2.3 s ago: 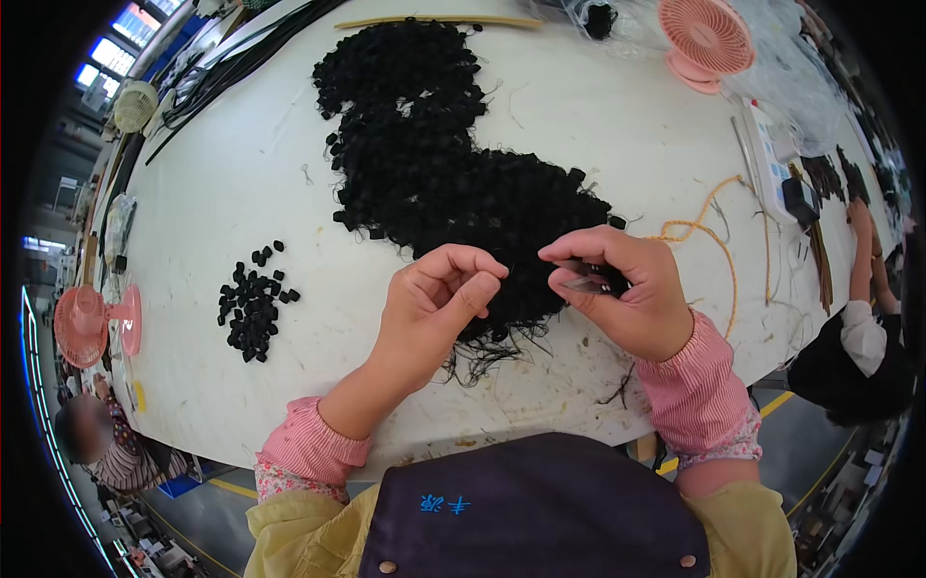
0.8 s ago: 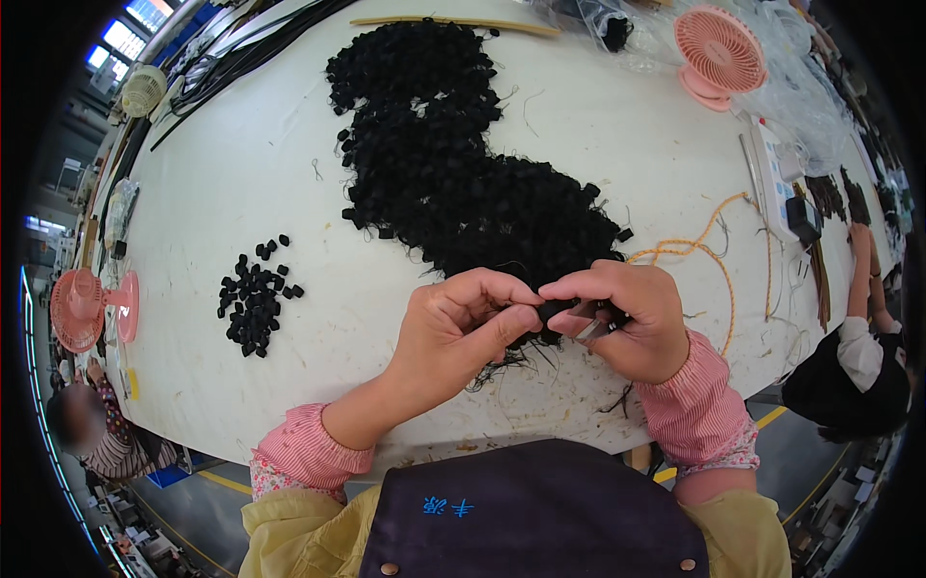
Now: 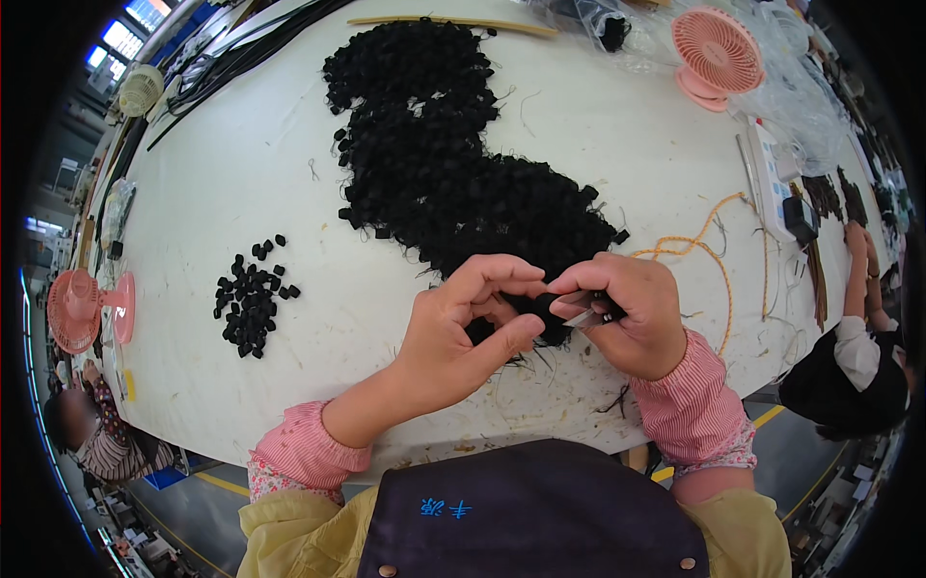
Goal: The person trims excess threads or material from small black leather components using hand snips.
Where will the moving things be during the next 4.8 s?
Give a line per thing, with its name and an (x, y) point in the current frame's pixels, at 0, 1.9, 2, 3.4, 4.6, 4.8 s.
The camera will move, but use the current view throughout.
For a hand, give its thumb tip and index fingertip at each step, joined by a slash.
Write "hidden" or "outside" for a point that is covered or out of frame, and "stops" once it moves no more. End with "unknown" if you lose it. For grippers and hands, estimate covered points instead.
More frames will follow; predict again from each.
metal thread snips with black handles: (590, 308) (560, 312) (560, 312) (571, 335) (546, 333) (573, 287)
small black leather loop: (551, 299) (518, 310) (518, 310) (533, 311) (524, 306) (516, 302)
left hand: (538, 321)/(538, 273) (511, 300)/(517, 294) (512, 301)/(517, 294) (521, 306)/(528, 294) (509, 293)/(514, 283) (499, 289)/(504, 280)
right hand: (578, 304)/(566, 287) (552, 319)/(553, 306) (552, 318)/(554, 306) (553, 346)/(555, 309) (546, 334)/(543, 301) (555, 305)/(557, 270)

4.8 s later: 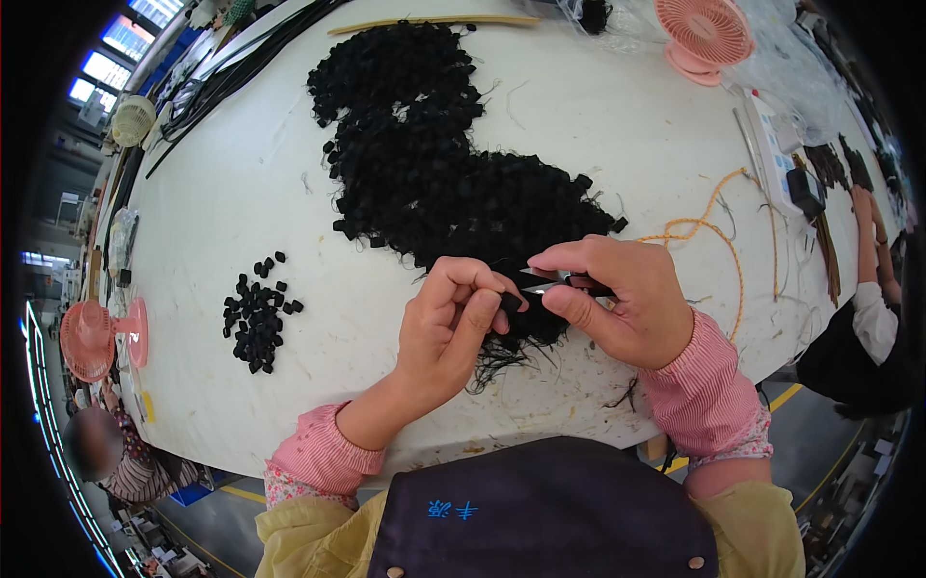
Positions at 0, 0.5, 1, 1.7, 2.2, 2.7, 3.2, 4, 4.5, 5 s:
metal thread snips with black handles: (567, 283) (556, 306) (555, 308) (562, 297) (575, 292) (542, 282) (536, 293) (575, 309) (574, 294) (558, 312)
small black leather loop: (511, 302) (516, 308) (517, 311) (522, 301) (524, 297) (504, 282) (513, 288) (532, 309) (512, 289) (516, 301)
left hand: (493, 291)/(497, 281) (500, 306)/(504, 293) (506, 306)/(516, 299) (506, 303)/(511, 295) (521, 308)/(515, 291) (497, 283)/(496, 282) (506, 293)/(501, 290) (519, 314)/(532, 295) (504, 293)/(509, 293) (494, 281)/(499, 284)
right hand: (550, 304)/(550, 266) (554, 313)/(549, 296) (550, 314)/(548, 302) (542, 316)/(548, 290) (542, 309)/(541, 289) (559, 299)/(550, 262) (569, 297)/(550, 283) (547, 333)/(533, 297) (547, 322)/(540, 266) (536, 338)/(529, 292)

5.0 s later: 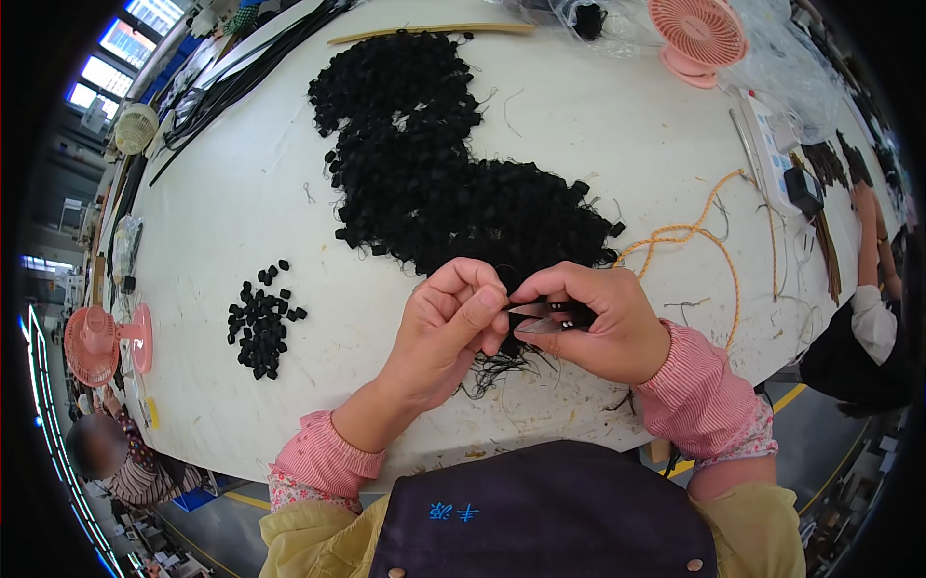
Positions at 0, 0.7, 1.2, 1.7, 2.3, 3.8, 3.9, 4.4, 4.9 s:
metal thread snips with black handles: (556, 316) (559, 327) (564, 288) (528, 292) (530, 291) (557, 331) (565, 332) (590, 315) (578, 313)
small black leather loop: (514, 306) (525, 305) (503, 287) (503, 286) (502, 284) hidden hidden hidden hidden
left hand: (492, 287)/(497, 290) (512, 303)/(520, 293) (496, 291)/(497, 291) (494, 287)/(494, 288) (491, 283)/(493, 286) (349, 308)/(350, 285) (424, 324)/(430, 281) (525, 330)/(528, 311) (512, 310)/(517, 301)
right hand: (535, 342)/(527, 297) (553, 317)/(550, 299) (547, 315)/(548, 275) (555, 304)/(543, 282) (552, 301)/(547, 280) (567, 330)/(559, 313) (570, 333)/(555, 317) (557, 334)/(556, 310) (537, 329)/(546, 306)

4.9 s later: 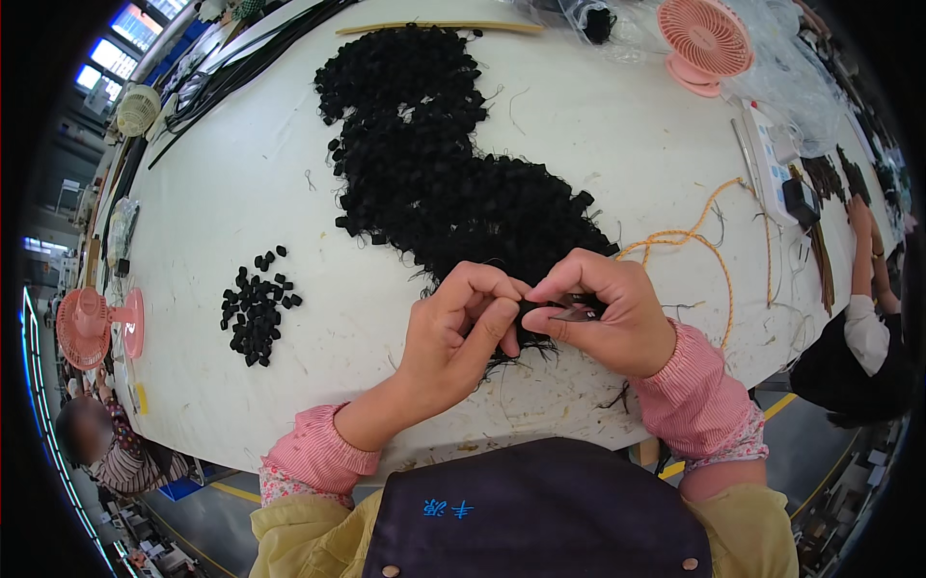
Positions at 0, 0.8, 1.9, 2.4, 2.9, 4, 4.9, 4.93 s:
metal thread snips with black handles: (577, 308) (555, 312) (565, 307) (571, 280) (587, 281) (548, 327) (555, 296) (556, 296)
small black leather loop: (527, 308) (513, 305) (517, 317) (509, 306) (541, 277) (513, 305) (505, 304) (506, 304)
left hand: (512, 302)/(517, 294) (503, 300)/(500, 291) (507, 302)/(507, 291) (501, 295)/(499, 285) (523, 317)/(524, 300) (503, 290)/(504, 283) (493, 287)/(491, 280) (494, 288)/(493, 281)
right hand: (536, 322)/(545, 299) (533, 324)/(533, 292) (550, 317)/(548, 310) (544, 302)/(552, 287) (557, 290)/(562, 266) (545, 327)/(542, 298) (542, 307)/(546, 286) (542, 307)/(547, 289)

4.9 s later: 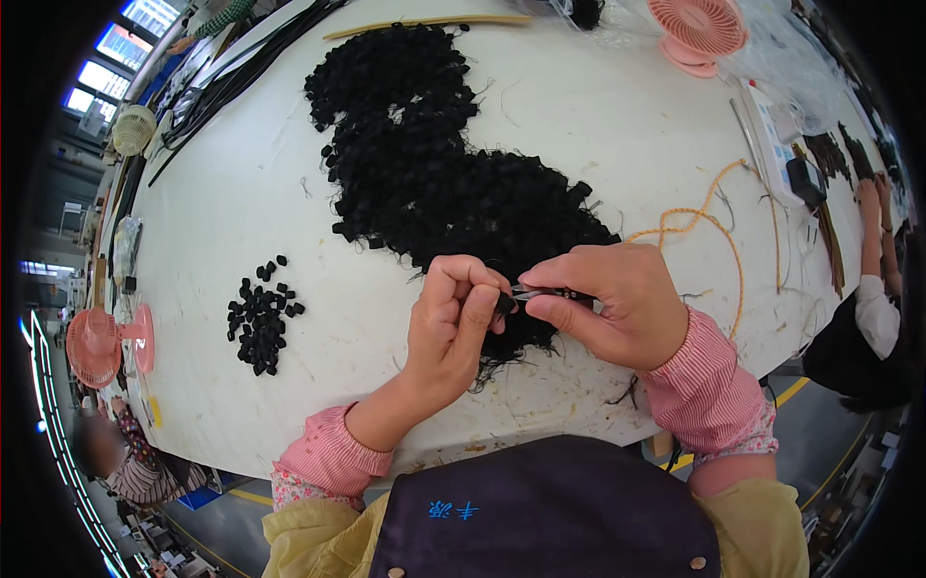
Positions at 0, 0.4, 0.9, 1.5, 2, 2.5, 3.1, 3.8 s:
metal thread snips with black handles: (556, 293) (550, 301) (556, 305) (571, 293) (567, 277) (541, 270) (561, 283) (591, 261)
small black leather loop: (505, 303) (511, 309) (514, 313) (522, 284) (504, 281) (500, 274) (517, 291) (564, 259)
left hand: (492, 288)/(490, 280) (499, 293)/(496, 287) (503, 299)/(500, 291) (508, 299)/(512, 271) (496, 284)/(500, 280) (490, 277)/(494, 277) (502, 291)/(507, 285) (482, 287)/(455, 227)
right hand: (541, 305)/(546, 287) (545, 311)/(551, 296) (544, 312)/(553, 301) (543, 302)/(547, 279) (547, 298)/(545, 263) (561, 287)/(556, 260) (538, 304)/(536, 285) (558, 272)/(562, 259)

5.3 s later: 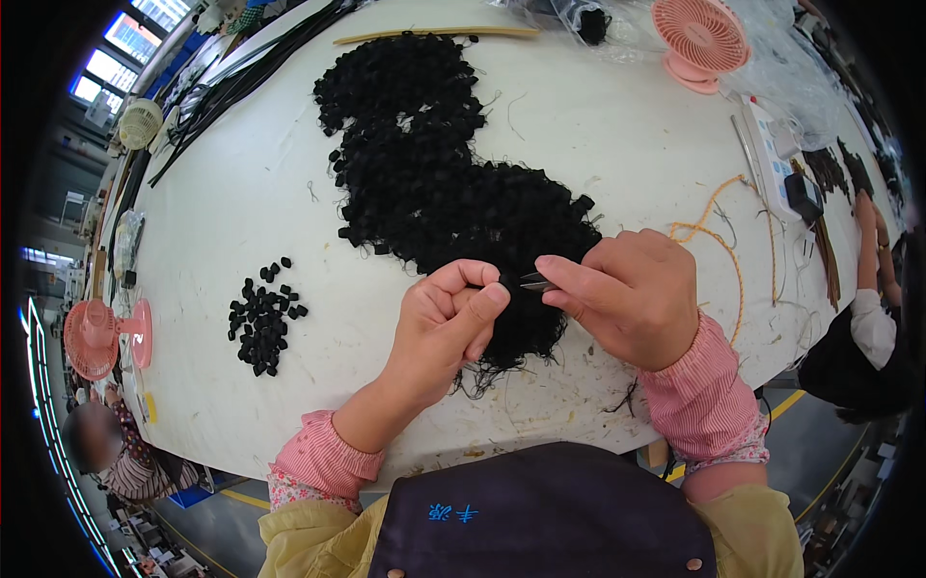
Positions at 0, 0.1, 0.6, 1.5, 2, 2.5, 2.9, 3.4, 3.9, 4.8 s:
metal thread snips with black handles: (544, 282) (542, 285) (538, 292) (563, 310) (572, 314) (567, 313) (541, 288) (537, 295) (570, 306) (555, 318)
small black leather loop: (508, 283) (508, 284) (512, 288) (525, 313) (530, 311) (523, 299) (506, 286) (511, 290) (530, 303) (325, 287)
left hand: (499, 286)/(503, 283) (502, 288)/(504, 283) (507, 289)/(506, 289) (514, 315)/(514, 303) (522, 313)/(533, 301) (509, 298)/(516, 298) (503, 289)/(500, 290) (507, 290)/(503, 295) (519, 309)/(517, 307) (326, 295)/(326, 279)
right hand: (565, 296)/(560, 269) (566, 296)/(559, 274) (582, 296)/(559, 285) (534, 335)/(535, 302) (542, 333)/(527, 297) (539, 325)/(527, 281) (563, 302)/(549, 268) (576, 295)/(551, 288) (545, 317)/(543, 290) (553, 327)/(549, 302)

